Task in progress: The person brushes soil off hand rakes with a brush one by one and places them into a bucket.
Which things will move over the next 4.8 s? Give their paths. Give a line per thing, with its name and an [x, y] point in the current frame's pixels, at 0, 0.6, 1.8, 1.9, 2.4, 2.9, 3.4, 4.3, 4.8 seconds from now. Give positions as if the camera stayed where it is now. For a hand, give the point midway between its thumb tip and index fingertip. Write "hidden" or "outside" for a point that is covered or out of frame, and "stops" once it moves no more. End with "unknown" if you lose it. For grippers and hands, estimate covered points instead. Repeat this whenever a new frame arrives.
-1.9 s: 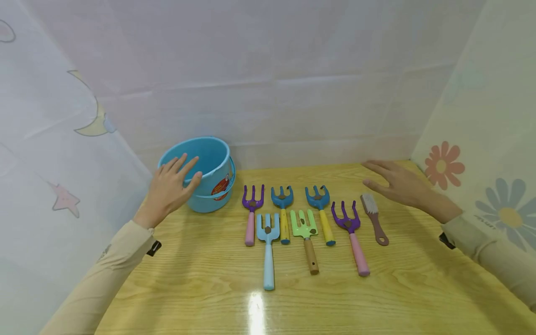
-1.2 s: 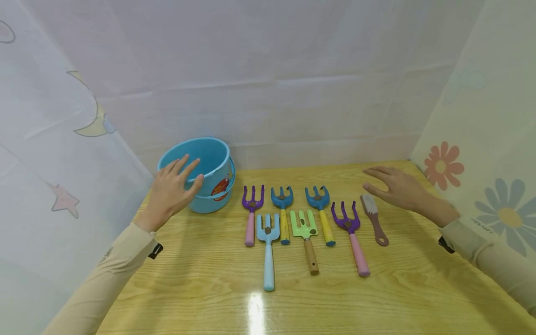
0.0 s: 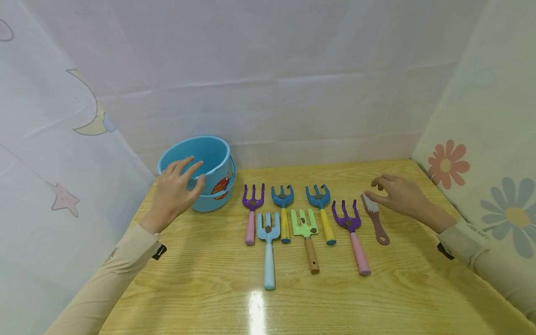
left hand: [207, 170] [207, 173] [222, 202] [223, 203] [232, 207] [237, 212] [240, 216] [250, 217] [254, 221]
right hand: [377, 191] [381, 196] [384, 210] [384, 212] [382, 216] [383, 219] stops

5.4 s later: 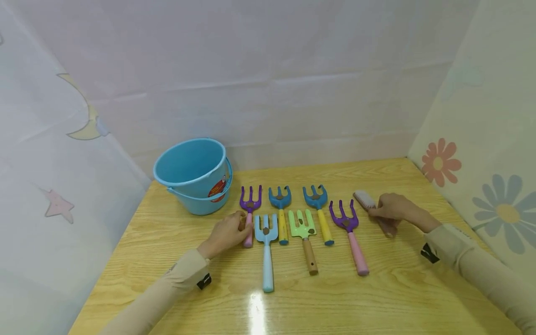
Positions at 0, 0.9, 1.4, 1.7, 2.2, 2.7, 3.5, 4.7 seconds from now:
purple hand rake with pink handle: [250, 212] [249, 212] [249, 212] [248, 212] [245, 211] [244, 212] [242, 210] [238, 210]
mauve scrub brush with white bristles: [374, 210] [378, 201] [377, 201] [378, 201] [378, 201] [378, 201] [377, 199] [372, 197]
right hand: [384, 217] [383, 203] [382, 203] [383, 203] [383, 203] [382, 202] [381, 201] [377, 198]

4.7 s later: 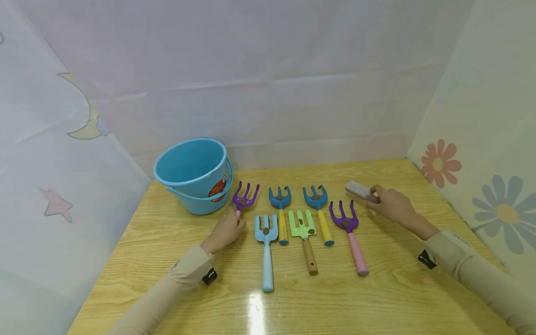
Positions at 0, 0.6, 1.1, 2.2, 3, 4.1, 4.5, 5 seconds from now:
mauve scrub brush with white bristles: [372, 197] [369, 196] [365, 192] [346, 190] [333, 190] [318, 194] [309, 191] [298, 191]
right hand: [377, 199] [373, 197] [369, 193] [353, 191] [339, 193] [322, 196] [316, 196] [306, 194]

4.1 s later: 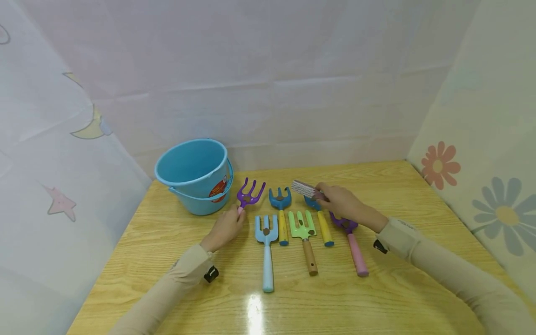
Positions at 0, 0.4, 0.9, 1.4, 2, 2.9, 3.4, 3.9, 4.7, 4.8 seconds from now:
mauve scrub brush with white bristles: [318, 195] [309, 192] [298, 191] [287, 194] [270, 196] [276, 195] [273, 198] [276, 195] [281, 198] [282, 198]
right hand: [322, 197] [316, 197] [306, 195] [296, 198] [277, 199] [281, 197] [278, 199] [280, 197] [285, 199] [286, 199]

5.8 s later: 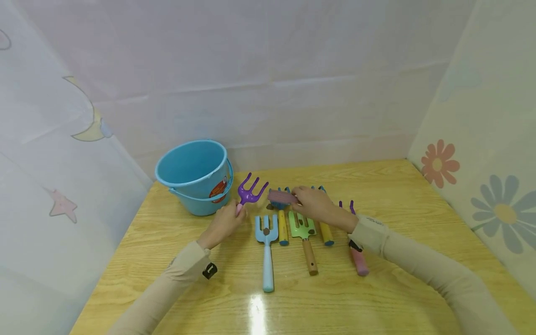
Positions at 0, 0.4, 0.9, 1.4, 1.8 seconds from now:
purple hand rake with pink handle: [241, 204] [238, 195] [233, 188] [232, 181] [228, 173]
mauve scrub brush with white bristles: [293, 199] [299, 198] [304, 196] [311, 194] [313, 192]
left hand: [246, 212] [242, 205] [237, 197] [238, 186] [237, 180]
right hand: [298, 201] [302, 200] [309, 197] [317, 196] [320, 194]

